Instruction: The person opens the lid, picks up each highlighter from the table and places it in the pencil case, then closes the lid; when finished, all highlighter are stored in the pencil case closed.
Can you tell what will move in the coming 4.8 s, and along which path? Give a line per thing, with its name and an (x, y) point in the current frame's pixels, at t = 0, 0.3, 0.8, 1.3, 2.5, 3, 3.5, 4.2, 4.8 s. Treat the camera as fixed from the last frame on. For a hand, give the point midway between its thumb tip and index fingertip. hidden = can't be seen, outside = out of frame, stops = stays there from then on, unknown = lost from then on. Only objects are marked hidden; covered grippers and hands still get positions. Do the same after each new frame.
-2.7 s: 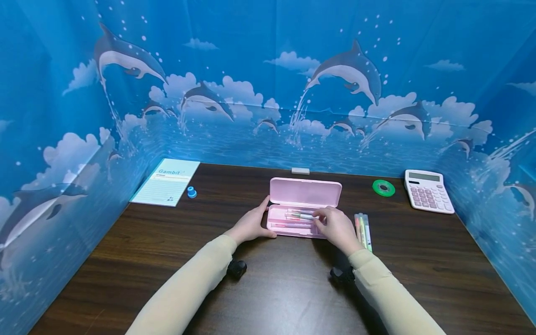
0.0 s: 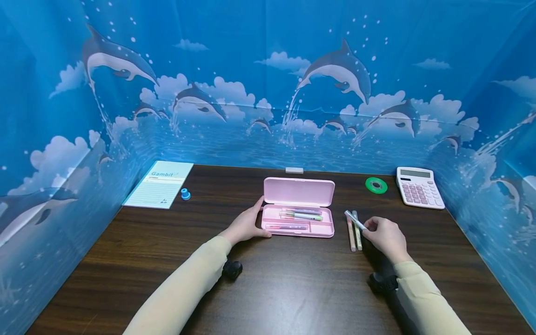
pale blue highlighter: (357, 222) (347, 221) (327, 219) (303, 218) (290, 226) stops
right hand: (360, 231) (350, 229) (329, 225) (307, 223) (298, 222) (318, 222) (343, 222) (353, 232) (361, 239)

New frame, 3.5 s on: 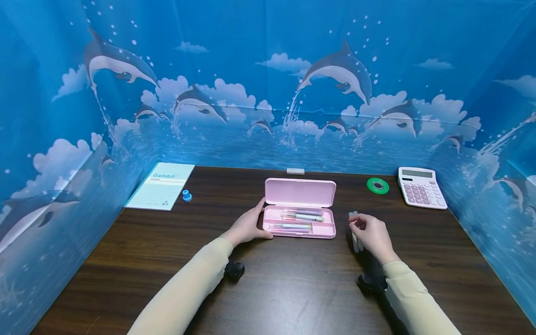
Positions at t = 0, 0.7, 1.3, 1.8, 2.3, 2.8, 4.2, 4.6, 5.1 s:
yellow-green highlighter: (358, 234) (360, 233) (366, 234) (363, 227) (343, 223) (320, 223) (284, 224) (291, 226) (291, 226)
right hand: (344, 223) (354, 233) (363, 240) (364, 238) (346, 230) (325, 230) (288, 225) (302, 223) (334, 225)

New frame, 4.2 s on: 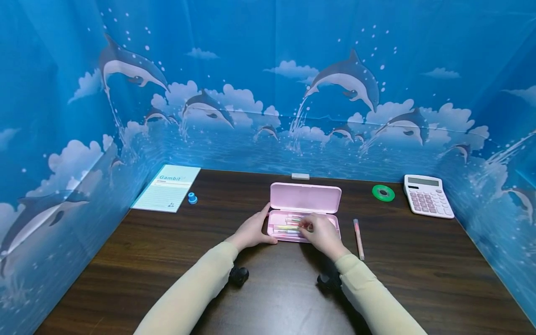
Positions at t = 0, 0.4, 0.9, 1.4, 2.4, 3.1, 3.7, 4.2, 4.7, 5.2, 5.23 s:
pink-orange highlighter: (358, 239) (358, 239) (359, 239) (359, 240) (362, 240) (346, 232) (313, 229) (294, 231) stops
right hand: (293, 230) (307, 228) (339, 230) (355, 238) (359, 246) (346, 239) (314, 235) (299, 236) (312, 229) (321, 234) (320, 235)

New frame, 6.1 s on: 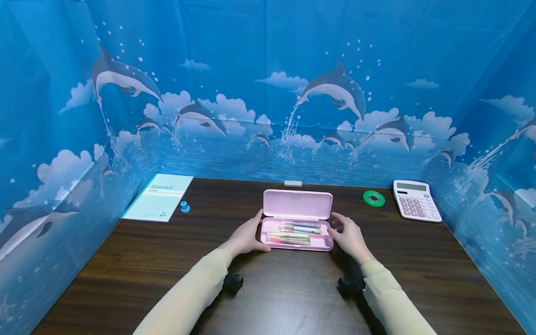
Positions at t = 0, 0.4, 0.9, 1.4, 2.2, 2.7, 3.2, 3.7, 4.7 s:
pink pencil case: (296, 221) (297, 221) (297, 221) (298, 228) stops

